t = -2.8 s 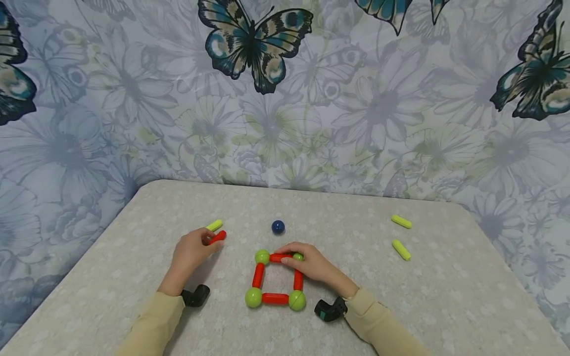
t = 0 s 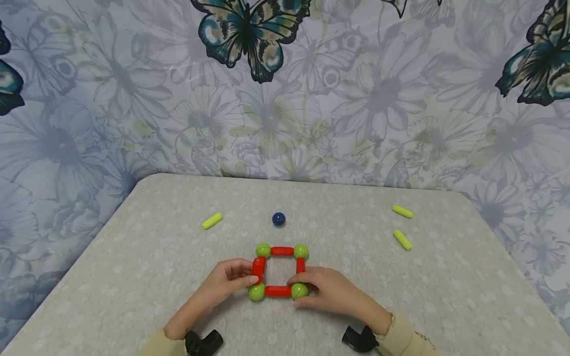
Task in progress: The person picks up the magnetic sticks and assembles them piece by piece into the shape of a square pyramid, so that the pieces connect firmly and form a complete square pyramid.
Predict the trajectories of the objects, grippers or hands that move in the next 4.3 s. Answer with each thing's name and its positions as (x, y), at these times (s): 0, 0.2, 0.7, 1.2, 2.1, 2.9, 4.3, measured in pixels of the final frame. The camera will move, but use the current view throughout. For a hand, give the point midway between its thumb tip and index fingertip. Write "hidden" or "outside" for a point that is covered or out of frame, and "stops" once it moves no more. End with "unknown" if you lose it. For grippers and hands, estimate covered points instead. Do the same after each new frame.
square frame of red sticks and green balls: (281, 272) (280, 272) (281, 273) (291, 268) (294, 272) stops
red magnetic stick: (258, 271) (258, 271) (260, 275) (294, 282) (309, 281) stops
left hand: (251, 272) (247, 254) (261, 253) (260, 276) (223, 221) (205, 225) unknown
right hand: (282, 295) (282, 296) (287, 293) (301, 256) (300, 247) stops

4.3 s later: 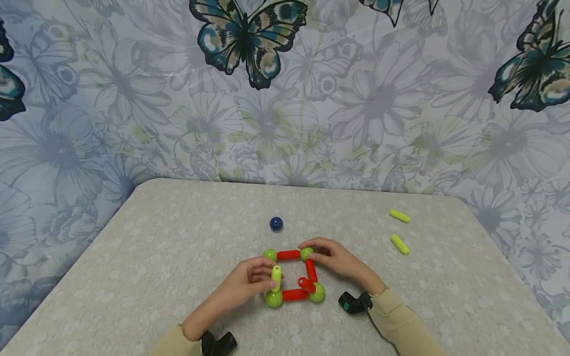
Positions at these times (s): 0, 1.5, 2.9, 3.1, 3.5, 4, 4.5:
red magnetic stick: (306, 285) (307, 286) (309, 247) stops
yellow-green magnetic stick: hidden (276, 280) (299, 273) stops
yellow-green magnetic stick: (400, 244) (400, 244) (400, 244) (400, 244) (396, 241) (333, 274) (260, 285)
right hand: (297, 252) (303, 292) (349, 222) unknown

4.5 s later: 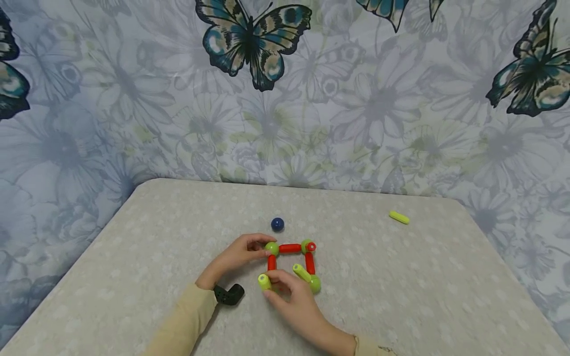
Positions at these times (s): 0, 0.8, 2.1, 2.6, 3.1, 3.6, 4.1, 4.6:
red magnetic stick: (311, 247) (311, 247) (304, 240) (293, 235) (285, 236) stops
yellow-green magnetic stick: (302, 273) (302, 273) (310, 266) (315, 250) (310, 244) stops
yellow-green magnetic stick: (265, 283) (267, 271) (280, 284) (311, 284) (316, 278) stops
yellow-green magnetic stick: (399, 218) (399, 218) (399, 218) (399, 218) (399, 218) (399, 218) (399, 220) (366, 230)
left hand: (266, 246) (266, 246) (263, 260) (270, 274) (270, 277) (261, 242) (270, 243) (269, 243)
right hand: (256, 284) (255, 268) (310, 270) (310, 248) (305, 240) (388, 208) (393, 224) (356, 232)

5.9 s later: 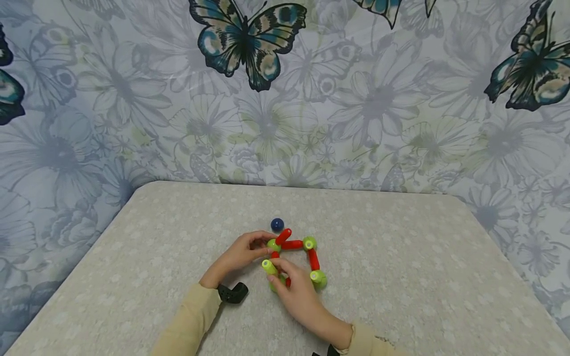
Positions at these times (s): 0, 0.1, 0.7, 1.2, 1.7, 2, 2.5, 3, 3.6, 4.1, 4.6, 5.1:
red magnetic stick: (283, 236) (283, 236) (283, 236) (283, 236) (281, 239) (285, 241) (285, 241) (285, 241) (285, 241) (287, 250) stops
yellow-green magnetic stick: (309, 244) (309, 244) (309, 244) (309, 244) (307, 246) (311, 250) (311, 250) (311, 250) (311, 250) (310, 252) (307, 253) (312, 256)
yellow-green magnetic stick: (271, 269) (271, 269) (276, 269) (276, 270) (272, 273) (273, 272) (285, 272) (290, 269) (290, 276) stops
left hand: (267, 244) (267, 244) (269, 245) (267, 246) (265, 248) (266, 264) (282, 269) (288, 267) (277, 241) (281, 252) stops
right hand: (259, 268) (260, 269) (263, 268) (263, 261) (307, 271) (303, 277) (296, 272) (298, 269) (309, 252) (299, 254) (298, 253) (289, 216)

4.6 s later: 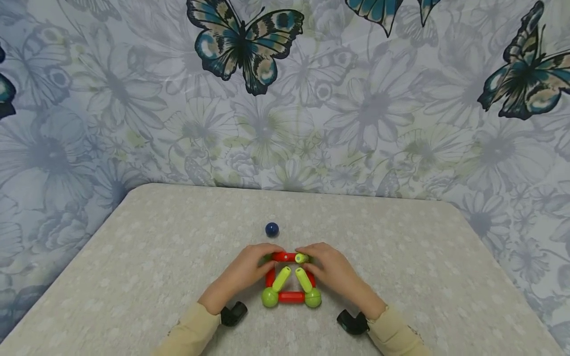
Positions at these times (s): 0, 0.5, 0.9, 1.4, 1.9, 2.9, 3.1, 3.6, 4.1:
red magnetic stick: (281, 256) (282, 258) (282, 258) (282, 258) (281, 258) (280, 259) (280, 260) (285, 267) (285, 270)
yellow-green magnetic stick: (304, 280) (304, 280) (304, 280) (304, 280) (304, 280) (304, 280) (305, 283) (308, 291) (308, 294)
dark blue magnetic ball: (272, 229) (272, 229) (272, 229) (292, 227) (294, 252) (296, 267) stops
left hand: (275, 259) (274, 260) (274, 260) (274, 260) (274, 259) (275, 261) (277, 263) (280, 269) (280, 271)
right hand: (292, 258) (285, 220) (262, 229) (281, 228) (283, 252) (294, 265) (298, 283) (301, 295) (301, 296)

